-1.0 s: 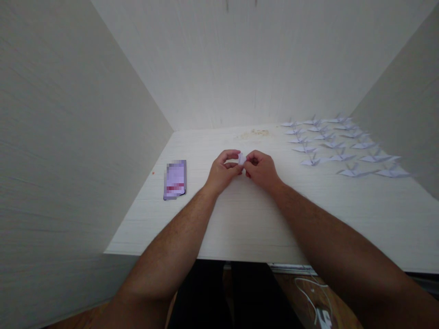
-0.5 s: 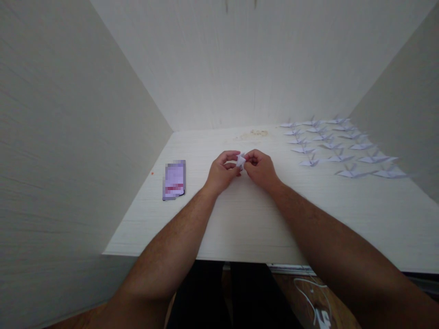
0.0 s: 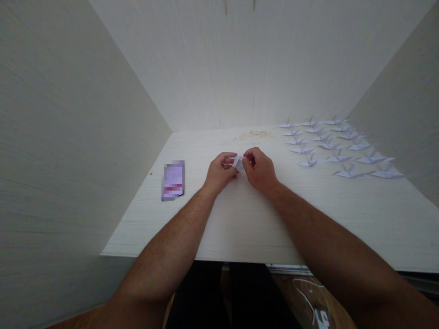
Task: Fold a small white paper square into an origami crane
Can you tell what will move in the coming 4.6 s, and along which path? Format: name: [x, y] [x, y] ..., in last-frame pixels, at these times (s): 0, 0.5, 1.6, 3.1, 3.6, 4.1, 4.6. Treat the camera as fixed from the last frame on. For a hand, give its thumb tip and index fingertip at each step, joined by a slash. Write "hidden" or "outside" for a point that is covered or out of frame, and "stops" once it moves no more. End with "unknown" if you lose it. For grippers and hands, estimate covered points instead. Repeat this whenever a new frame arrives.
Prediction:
left hand: [238, 170]/[237, 156] [241, 170]/[238, 156] [244, 171]/[242, 158] [245, 168]/[240, 155] [236, 161]/[238, 153] stops
right hand: [246, 160]/[244, 158] [243, 160]/[241, 162] [244, 162]/[243, 163] [246, 157]/[246, 157] [244, 154]/[246, 158] [246, 152]/[248, 157] [249, 151]/[251, 154]

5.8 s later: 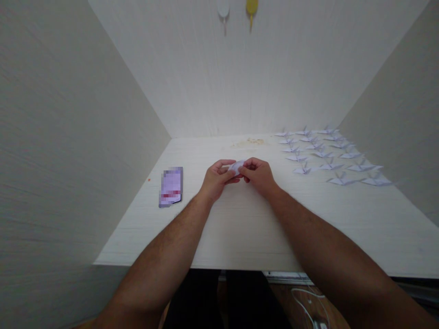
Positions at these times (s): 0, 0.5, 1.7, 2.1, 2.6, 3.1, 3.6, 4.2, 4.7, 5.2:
left hand: [237, 172]/[234, 164] [241, 173]/[236, 165] [241, 171]/[239, 169] [242, 174]/[239, 167] [239, 170]/[237, 163] [235, 165]/[236, 167] [236, 167]/[237, 172] [236, 166]/[236, 166] [237, 169]/[235, 173] [236, 167]/[233, 173]

